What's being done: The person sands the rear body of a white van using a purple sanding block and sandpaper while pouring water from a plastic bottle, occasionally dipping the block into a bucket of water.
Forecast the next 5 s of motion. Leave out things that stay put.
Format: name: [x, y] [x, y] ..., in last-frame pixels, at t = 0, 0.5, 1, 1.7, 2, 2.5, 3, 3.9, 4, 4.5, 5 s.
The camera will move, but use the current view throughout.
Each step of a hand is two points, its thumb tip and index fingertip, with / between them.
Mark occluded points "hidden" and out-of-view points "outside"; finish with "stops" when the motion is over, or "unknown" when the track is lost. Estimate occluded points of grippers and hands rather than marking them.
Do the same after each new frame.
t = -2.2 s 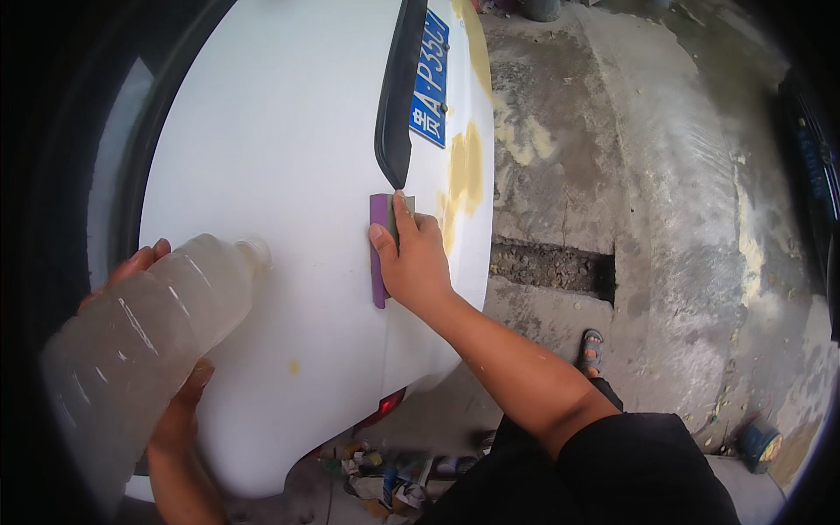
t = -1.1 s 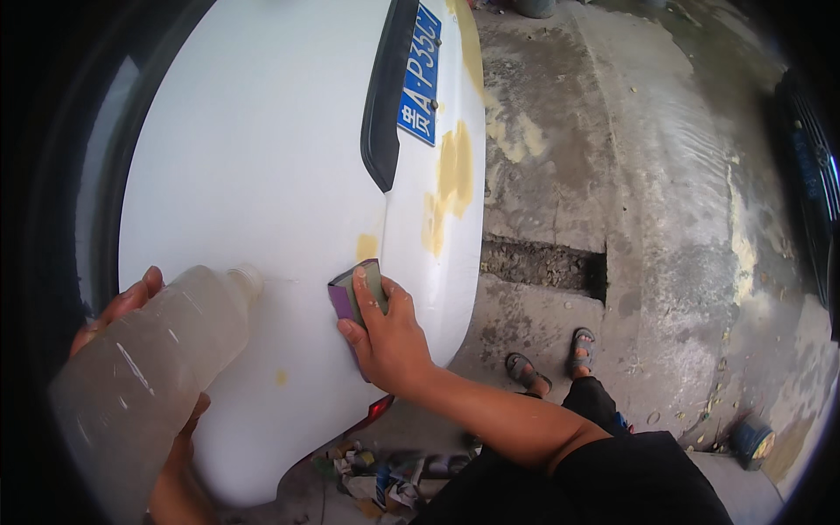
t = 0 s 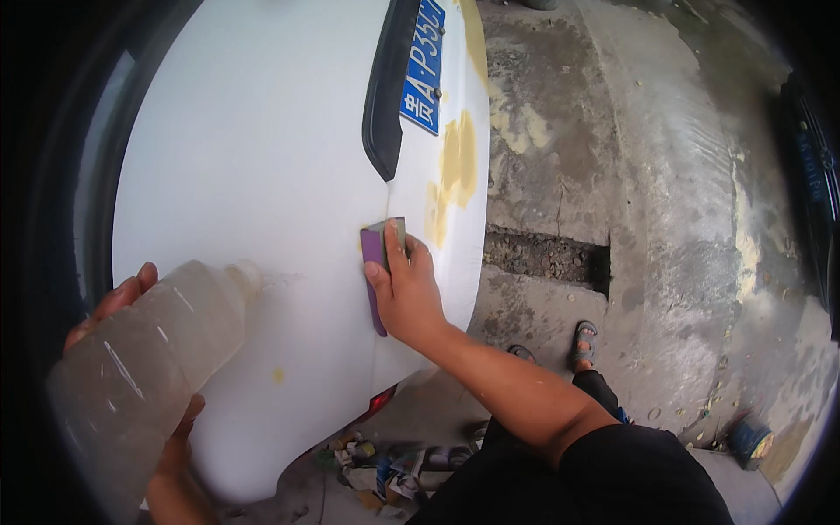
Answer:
clear plastic water bottle: [151, 374] [149, 373] [145, 365] [131, 345] [133, 347] [136, 355] [138, 351] [146, 357] [146, 355] [143, 358] [148, 351]
purple sanding block with sandpaper: [383, 272] [375, 291] [371, 272] [374, 254] [381, 257] [348, 294] [386, 252] [369, 268] [356, 226] [371, 298] [382, 247]
left hand: [217, 379]/[122, 295] [208, 362]/[133, 287] [192, 374]/[128, 294] [169, 364]/[101, 280] [174, 376]/[100, 284] [179, 386]/[102, 285] [186, 387]/[105, 282] [193, 388]/[105, 289] [192, 386]/[107, 288] [209, 395]/[104, 285] [200, 369]/[130, 285]
right hand: [368, 274]/[388, 230] [365, 291]/[383, 242] [353, 291]/[369, 237] [354, 269]/[379, 222] [358, 261]/[385, 217] [340, 286]/[366, 237] [372, 253]/[394, 213] [361, 299]/[358, 249] [352, 272]/[350, 217] [360, 306]/[371, 256] [372, 252]/[394, 209]

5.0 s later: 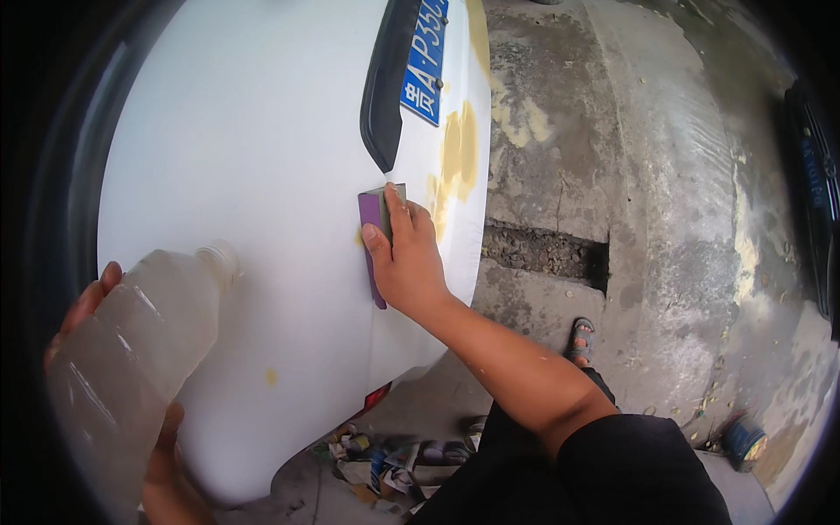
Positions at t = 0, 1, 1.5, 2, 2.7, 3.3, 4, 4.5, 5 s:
clear plastic water bottle: [135, 357] [134, 367] [143, 362] [168, 424] [381, 395] [452, 401] [405, 475] [412, 469] [410, 483]
purple sanding block with sandpaper: [381, 241] [367, 265] [367, 277] [413, 313] [437, 359] [499, 371] [450, 438] [474, 427] [463, 444]
left hand: [189, 375]/[116, 288] [175, 362]/[106, 289] [154, 341]/[116, 288] [181, 342]/[147, 300] [296, 370]/[268, 305] [361, 302]/[366, 249] [302, 383]/[281, 333] [330, 327]/[295, 278] [301, 398]/[264, 357]
right hand: [370, 247]/[394, 202] [346, 266]/[375, 219] [355, 275]/[381, 227] [414, 291]/[417, 279] [447, 312]/[376, 335] [506, 331]/[446, 362] [438, 407]/[390, 435] [493, 383]/[407, 405] [479, 399]/[403, 425]

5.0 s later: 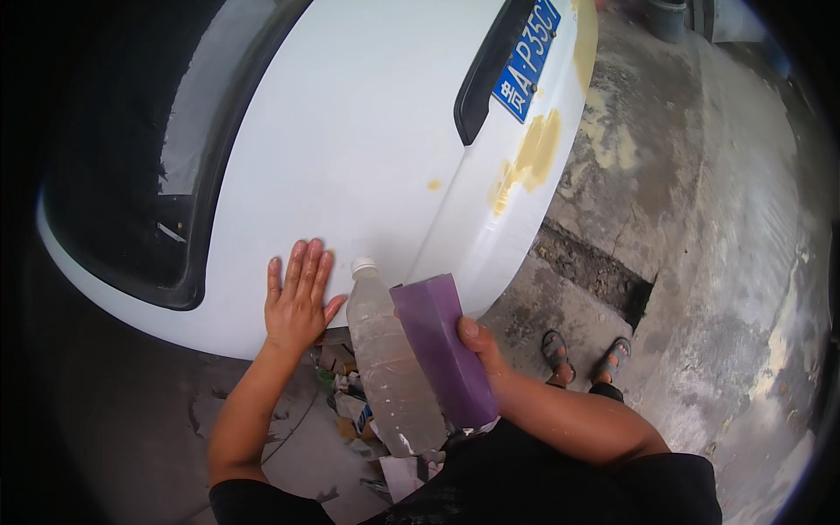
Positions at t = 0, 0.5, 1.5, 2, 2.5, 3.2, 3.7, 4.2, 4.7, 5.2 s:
clear plastic water bottle: [392, 365] [448, 342] [410, 374] [489, 345] [482, 320] [362, 229] [378, 199] [399, 188] [407, 189] [391, 196]
purple sanding block with sandpaper: [444, 352] [502, 338] [448, 360] [533, 342] [516, 306] [475, 231] [476, 227] [482, 190] [475, 223] [479, 221]
left hand: [339, 292]/[326, 249] [426, 241]/[441, 206] [326, 282]/[301, 240] [445, 238]/[445, 197] [475, 289]/[482, 253] [390, 270]/[378, 186] [383, 258]/[386, 168] [383, 256]/[408, 160] [394, 246]/[413, 165] [374, 262]/[394, 168]
right hand: [466, 312]/[409, 326] [528, 304]/[465, 303] [454, 323]/[414, 336] [544, 312]/[499, 323] [520, 272]/[493, 273] [463, 226]/[488, 217] [464, 218]/[492, 208] [471, 190]/[497, 182] [461, 221]/[489, 210] [467, 214]/[494, 202]

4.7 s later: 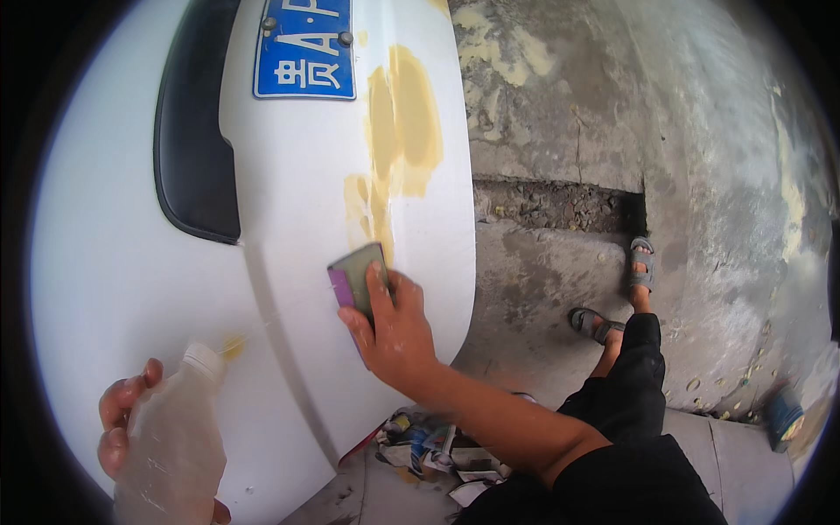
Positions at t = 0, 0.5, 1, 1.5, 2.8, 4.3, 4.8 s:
clear plastic water bottle: [173, 446] [176, 451] [180, 449] [192, 454] [191, 449] [203, 457] [196, 467]
purple sanding block with sandpaper: [365, 295] [366, 293] [351, 202] [339, 261] [362, 240] [422, 238] [400, 302]
left hand: [230, 516]/[133, 450] outside/[131, 454] outside/[125, 458] outside/[121, 436] [247, 524]/[140, 472] [192, 456]/[162, 456] [262, 513]/[144, 433]
right hand: [342, 307]/[375, 262] [343, 294]/[375, 248] [334, 221]/[371, 183] [327, 266]/[356, 221] [343, 223]/[379, 192] [407, 269]/[414, 222] [378, 299]/[409, 255]

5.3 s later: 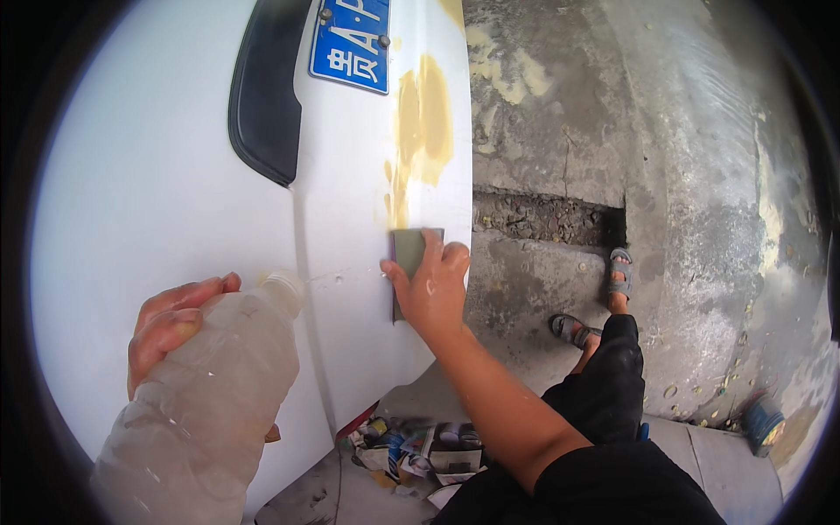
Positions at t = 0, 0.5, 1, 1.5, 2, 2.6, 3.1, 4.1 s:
clear plastic water bottle: [203, 407] [203, 410] [223, 388] [221, 398] [219, 392] [225, 382] [218, 374] [226, 377]
purple sanding block with sandpaper: [417, 273] [418, 222] [425, 281] [415, 266] [419, 183] [422, 145] [417, 191] [386, 181]
left hand: [272, 433]/[190, 304] [275, 441]/[189, 325] [281, 451]/[183, 328] [268, 445]/[180, 330] [214, 425]/[172, 317] [236, 435]/[181, 320] [174, 389]/[165, 319] [267, 439]/[172, 340]
right hand: [393, 262]/[433, 224] [392, 230]/[434, 190] [390, 275]/[428, 236] [391, 251]/[429, 210] [393, 178]/[431, 145] [391, 145]/[428, 116] [391, 168]/[425, 134] [376, 151]/[397, 146]

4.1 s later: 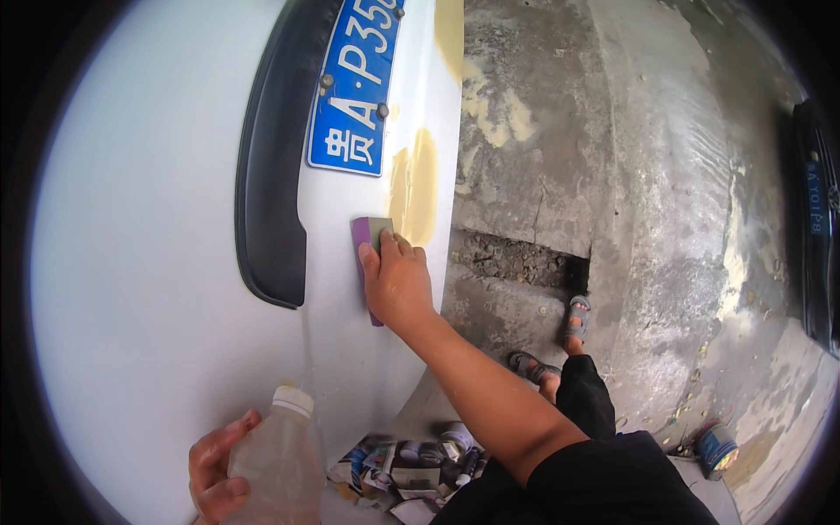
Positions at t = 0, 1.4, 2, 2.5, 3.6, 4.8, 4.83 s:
purple sanding block with sandpaper: [375, 265] [378, 257] [429, 190] [435, 141] [428, 194] [425, 179] [436, 156]
left hand: [309, 506]/[241, 465] [297, 499]/[230, 442] [238, 482]/[235, 441] [238, 487]/[233, 428] [247, 496]/[236, 436] [255, 512]/[231, 449] [251, 510]/[231, 446]
right hand: [368, 237]/[386, 226] [369, 238]/[387, 231] [418, 207]/[400, 183] [422, 164]/[405, 146] [419, 204]/[399, 186] [423, 194]/[401, 175] [425, 175]/[404, 155]

